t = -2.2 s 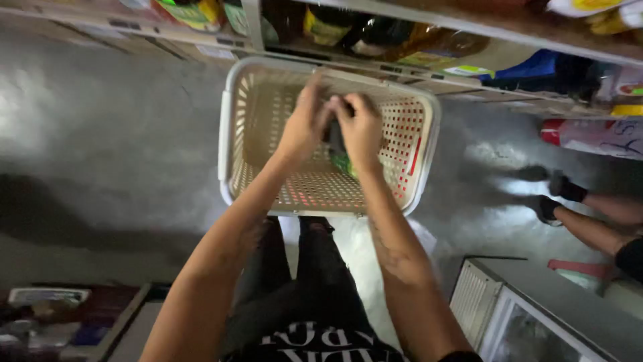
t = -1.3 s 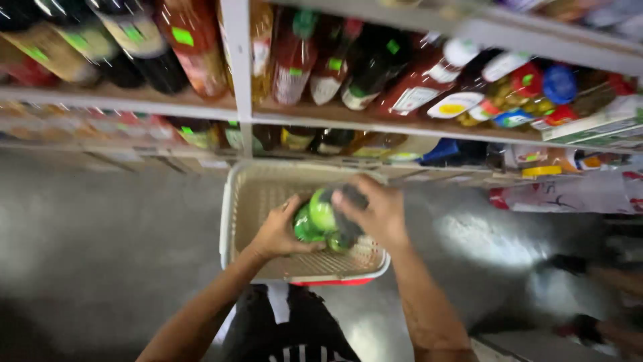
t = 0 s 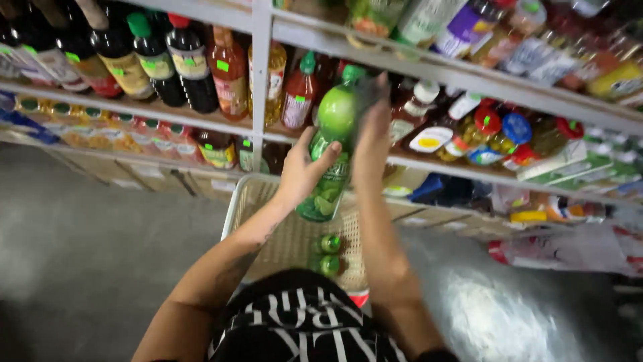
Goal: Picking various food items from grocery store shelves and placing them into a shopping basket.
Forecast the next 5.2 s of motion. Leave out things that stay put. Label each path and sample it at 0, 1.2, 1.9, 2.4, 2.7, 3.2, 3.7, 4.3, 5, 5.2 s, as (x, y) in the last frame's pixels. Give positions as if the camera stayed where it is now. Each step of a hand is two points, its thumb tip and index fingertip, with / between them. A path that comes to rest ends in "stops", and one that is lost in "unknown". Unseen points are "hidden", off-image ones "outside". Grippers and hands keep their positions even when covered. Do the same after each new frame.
green lime juice bottle: (331, 146) (337, 124) (338, 155) (333, 131) (353, 115) (347, 128) (329, 153) (350, 164) (345, 148) (340, 141)
dark gray cloth: (365, 106) (355, 173) (371, 114) (361, 166) (348, 195) (354, 204) (402, 158) (402, 136) (361, 162) (357, 179)
left hand: (338, 147)/(320, 128) (345, 144)/(321, 105) (324, 136)/(331, 128) (315, 118)/(323, 103) (330, 114)/(327, 83) (351, 147)/(348, 98) (345, 169)/(326, 132) (359, 181)/(346, 140) (342, 144)/(335, 125) (334, 133)/(328, 119)
right hand: (371, 110)/(368, 91) (356, 139)/(343, 125) (354, 123)/(376, 91) (349, 161)/(344, 147) (374, 155)/(352, 137) (382, 164)/(353, 148) (437, 168)/(432, 124) (415, 107)/(405, 101) (401, 133)/(398, 107) (367, 170)/(370, 151)

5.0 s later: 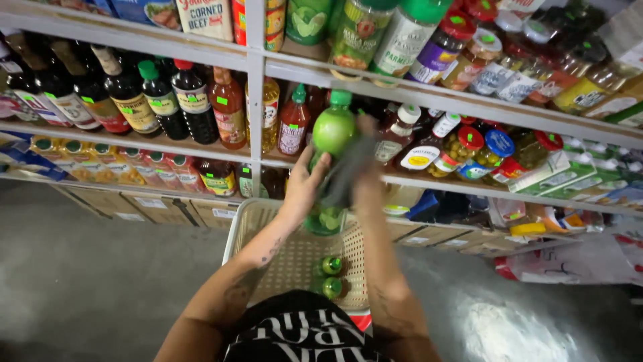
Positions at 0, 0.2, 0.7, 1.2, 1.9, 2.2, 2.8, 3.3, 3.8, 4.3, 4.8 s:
green lime juice bottle: (331, 161) (326, 155) (334, 164) (327, 161) (328, 161) (326, 154) (334, 151) (327, 169) (327, 162) (324, 146) (318, 145)
dark gray cloth: (347, 173) (347, 191) (359, 194) (383, 178) (354, 186) (330, 178) (343, 213) (361, 151) (359, 153) (330, 221) (349, 209)
left hand: (327, 157)/(321, 141) (318, 147)/(314, 136) (322, 152)/(327, 139) (314, 151)/(324, 137) (306, 140)/(324, 145) (309, 143)/(317, 145) (330, 155)/(314, 129) (317, 156)/(311, 150) (319, 151)/(311, 140) (299, 141)/(326, 133) (320, 147)/(318, 124)
right hand: (381, 144)/(377, 121) (355, 182)/(358, 164) (367, 171)/(353, 152) (399, 167)/(395, 142) (356, 150)/(338, 145) (333, 166)/(361, 141) (363, 181)/(342, 166) (362, 135)/(354, 135) (353, 137)/(351, 121) (364, 156)/(341, 140) (378, 189)/(371, 164)

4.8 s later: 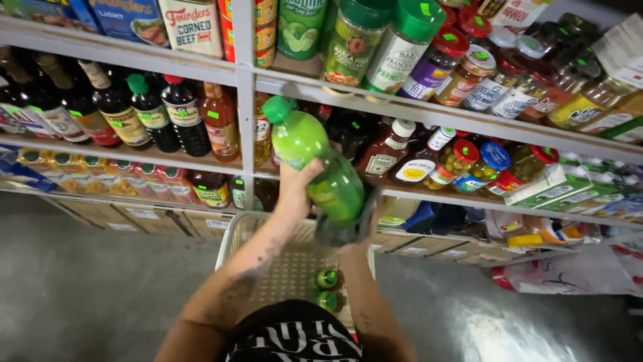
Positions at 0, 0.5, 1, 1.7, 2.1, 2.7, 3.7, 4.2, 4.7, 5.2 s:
green lime juice bottle: (316, 161) (327, 152) (330, 160) (330, 187) (325, 174) (318, 164) (320, 169) (313, 161) (321, 166) (309, 152)
dark gray cloth: (347, 224) (360, 218) (340, 227) (365, 162) (357, 184) (338, 222) (343, 200) (339, 233) (341, 181) (299, 192)
left hand: (319, 164)/(317, 139) (338, 161)/(327, 142) (339, 174)/(329, 139) (333, 185)/(321, 165) (321, 165)/(323, 152) (307, 153)/(311, 141) (316, 158)/(314, 149) (292, 160)/(313, 142) (306, 168)/(300, 150) (290, 157)/(304, 143)
right hand: (376, 205)/(369, 179) (380, 207)/(366, 181) (373, 203)/(360, 187) (375, 129)/(358, 124) (359, 152)/(340, 145) (345, 184)/(327, 170) (341, 168)/(338, 152) (344, 175)/(324, 165) (354, 156)/(378, 126) (273, 208)/(273, 177)

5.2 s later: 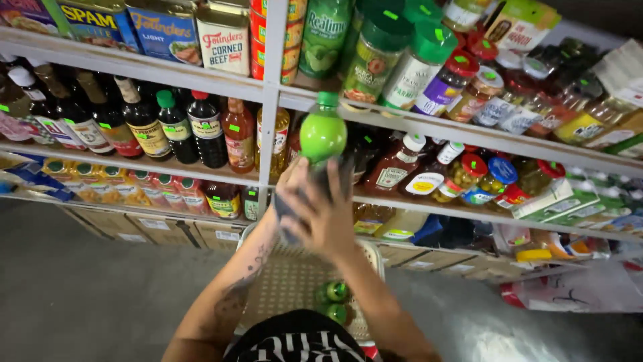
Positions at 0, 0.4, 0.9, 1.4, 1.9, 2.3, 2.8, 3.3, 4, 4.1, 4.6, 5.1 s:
green lime juice bottle: (320, 161) (312, 154) (330, 156) (335, 162) (334, 155) (325, 171) (331, 203) (332, 197) (336, 185) (334, 181) (345, 148) (338, 37)
dark gray cloth: (311, 198) (326, 201) (341, 227) (352, 230) (364, 222) (376, 170) (370, 156) (365, 151) (352, 193) (360, 199) (329, 224) (321, 119)
left hand: (302, 165)/(314, 152) (292, 154)/(290, 143) (304, 166)/(313, 127) (341, 186)/(345, 152) (358, 181)/(331, 153) (323, 172)/(307, 157) (343, 214)/(326, 178) (350, 210)/(320, 172) (336, 181)/(317, 165) (332, 176)/(316, 163) (337, 175)/(329, 128) (316, 90)/(291, 5)
right hand: (287, 213)/(288, 184) (335, 194)/(341, 176) (363, 181)/(336, 160) (388, 201)/(363, 179) (387, 216)/(376, 192) (388, 176)/(380, 161) (377, 122)/(363, 122) (360, 122)/(365, 125) (354, 173)/(369, 151) (371, 178)/(375, 163) (306, 207)/(350, 156) (316, 85)/(372, 47)

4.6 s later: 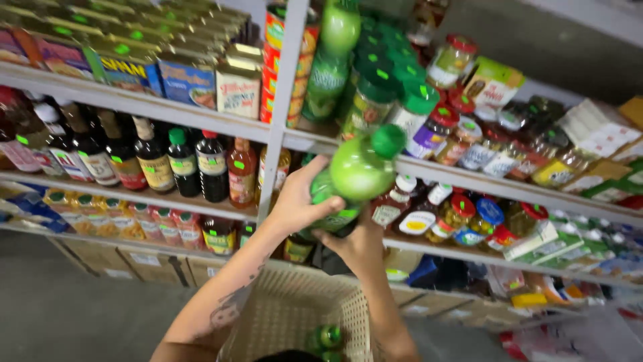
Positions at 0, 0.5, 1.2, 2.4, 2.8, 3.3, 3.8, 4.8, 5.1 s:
green lime juice bottle: (350, 183) (337, 87) (330, 81) (323, 60) (324, 60) (328, 58) (327, 52) (330, 39) (336, 66)
dark gray cloth: (334, 251) (329, 157) (322, 152) (320, 165) (320, 172) (326, 178) (326, 175) (326, 168) (333, 171)
left hand: (344, 205)/(336, 165) (327, 133)/(311, 69) (321, 127)/(297, 96) (314, 135)/(304, 119) (311, 134)/(306, 118) (311, 133)/(308, 117) (309, 131)/(307, 132) (311, 123)/(311, 127) (315, 126)/(315, 128)
right hand: (313, 235)/(353, 190) (325, 129)/(373, 101) (323, 130)/(363, 113) (318, 144)/(334, 123) (323, 151)/(329, 121) (330, 146)/(331, 113) (327, 153)/(330, 113) (332, 138)/(329, 104) (336, 135)/(334, 113)

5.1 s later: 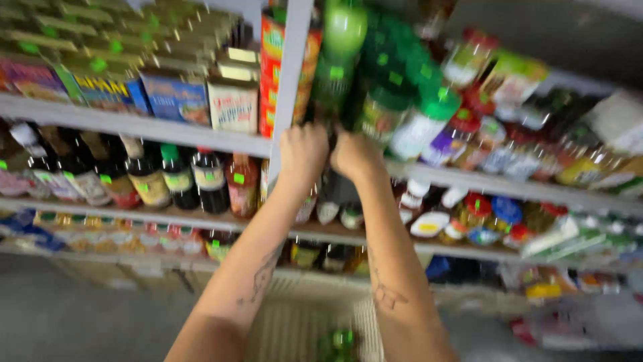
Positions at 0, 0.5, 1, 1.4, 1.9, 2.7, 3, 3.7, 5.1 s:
green lime juice bottle: hidden (337, 335) (337, 335) (338, 328) (359, 282) (348, 236) (350, 241) (354, 247) (366, 221)
dark gray cloth: (339, 184) (371, 219) outside (349, 355) (411, 259) (348, 274) (379, 280) (371, 252) (375, 295)
left hand: (317, 137)/(316, 139) (347, 206)/(341, 191) (321, 340)/(319, 339) (314, 346)/(316, 334) (361, 301)/(349, 260) (348, 237)/(336, 219) (336, 235)/(341, 213) (351, 243)/(345, 220) (343, 220)/(337, 196)
right hand: (340, 146)/(336, 121) (354, 210)/(366, 197) (337, 344)/(342, 336) (338, 337)/(340, 330) (416, 228)/(408, 222) (346, 266)/(380, 236) (372, 240)/(347, 229) (370, 235)/(366, 217) (377, 263)/(381, 232)

